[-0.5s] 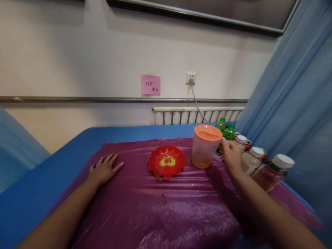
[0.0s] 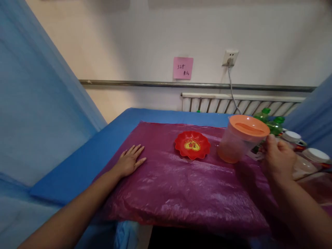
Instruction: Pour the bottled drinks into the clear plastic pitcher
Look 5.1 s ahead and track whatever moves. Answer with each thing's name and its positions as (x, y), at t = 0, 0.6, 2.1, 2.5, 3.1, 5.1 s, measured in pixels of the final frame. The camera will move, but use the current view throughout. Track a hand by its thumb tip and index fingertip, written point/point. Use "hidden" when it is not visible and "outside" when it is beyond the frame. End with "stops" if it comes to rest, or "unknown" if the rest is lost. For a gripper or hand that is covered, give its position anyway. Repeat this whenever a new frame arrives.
orange pitcher lid: (249, 127) (249, 127) (249, 127) (249, 127) (249, 127) (223, 148)
right hand: (269, 135)/(266, 149) (266, 132)/(258, 138) unknown

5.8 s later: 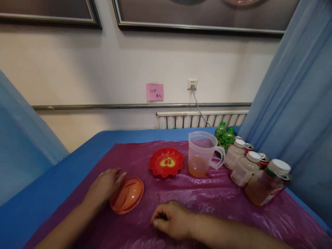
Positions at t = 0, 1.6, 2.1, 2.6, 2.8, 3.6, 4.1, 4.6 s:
orange pitcher lid: (127, 195) (132, 190) stops
red scalloped plate: (167, 162) (187, 118) (191, 117) (199, 114) (204, 114) (182, 117) (161, 167) (161, 167)
left hand: (129, 171)/(126, 174) (172, 116)/(171, 116) (178, 110)/(178, 111) (184, 108)/(182, 104) (186, 112)/(186, 104) (168, 124)/(165, 122) (151, 169)/(148, 173) (146, 165)/(142, 163)

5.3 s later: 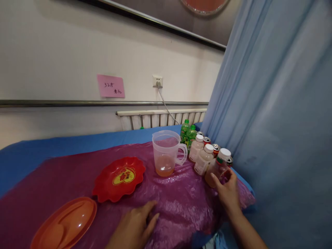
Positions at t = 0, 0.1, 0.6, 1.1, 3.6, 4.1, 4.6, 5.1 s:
clear bottle with green neck band: (217, 169) (217, 169) (217, 191) (162, 229) (180, 135) (166, 126) (172, 134) (168, 147)
left hand: (155, 215)/(159, 206) (154, 217)/(158, 208) (150, 222)/(157, 192) (153, 201)/(169, 188) unknown
right hand: (213, 173)/(223, 168) (212, 173)/(221, 171) (216, 201)/(216, 181) (172, 243)/(161, 209) (192, 130)/(183, 128) (167, 132)/(162, 134) (176, 129)/(169, 133) (169, 157)/(172, 140)

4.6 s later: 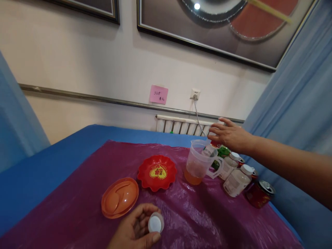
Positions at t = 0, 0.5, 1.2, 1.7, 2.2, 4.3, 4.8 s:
clear bottle with green neck band: (216, 140) (216, 150) (186, 183) (186, 185) (181, 198) (110, 137) (110, 137)
white-labeled bottle with white cap: (238, 181) (238, 181) (238, 181) (238, 181) (238, 181) (239, 175) (231, 212)
left hand: (160, 233)/(157, 212) (171, 169)/(167, 161) (184, 162)/(176, 152) (182, 176)/(180, 160) (186, 181)/(194, 168) unknown
right hand: (219, 136)/(210, 139) (214, 159)/(217, 145) (187, 194)/(192, 176) (188, 197)/(192, 176) (187, 211)/(185, 187) (231, 176)/(240, 175) (218, 238)/(214, 197)

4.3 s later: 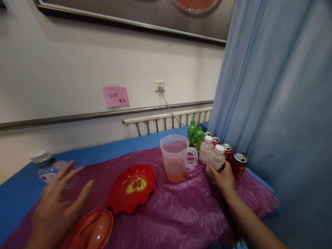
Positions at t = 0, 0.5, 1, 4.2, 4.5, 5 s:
white-labeled bottle with white cap: (216, 161) (207, 241) (195, 240) (178, 129) (173, 173) (164, 203)
right hand: (210, 165)/(219, 159) outside/(190, 202) outside/(182, 207) (185, 134)/(180, 122) (177, 180)/(181, 158) (173, 209)/(173, 184)

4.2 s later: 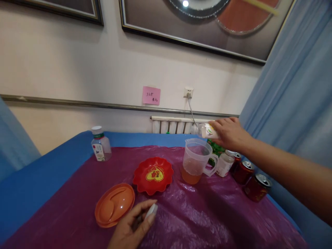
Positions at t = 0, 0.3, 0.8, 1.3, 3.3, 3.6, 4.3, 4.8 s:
white-labeled bottle with white cap: (209, 130) (206, 163) (196, 184) (193, 193) (103, 153) stops
white-labeled bottle with white cap: (225, 163) (225, 163) (225, 163) (225, 163) (225, 163) (226, 160) (230, 187) (217, 217)
left hand: (156, 212)/(156, 205) (173, 176)/(168, 166) (185, 182)/(182, 169) (181, 190)/(182, 174) unknown
right hand: (212, 136)/(209, 125) (202, 173)/(208, 155) (192, 198)/(198, 175) (187, 215)/(190, 183) (226, 187)/(227, 179) (221, 164)/(229, 160) (224, 197)/(227, 180) (211, 247)/(199, 205)

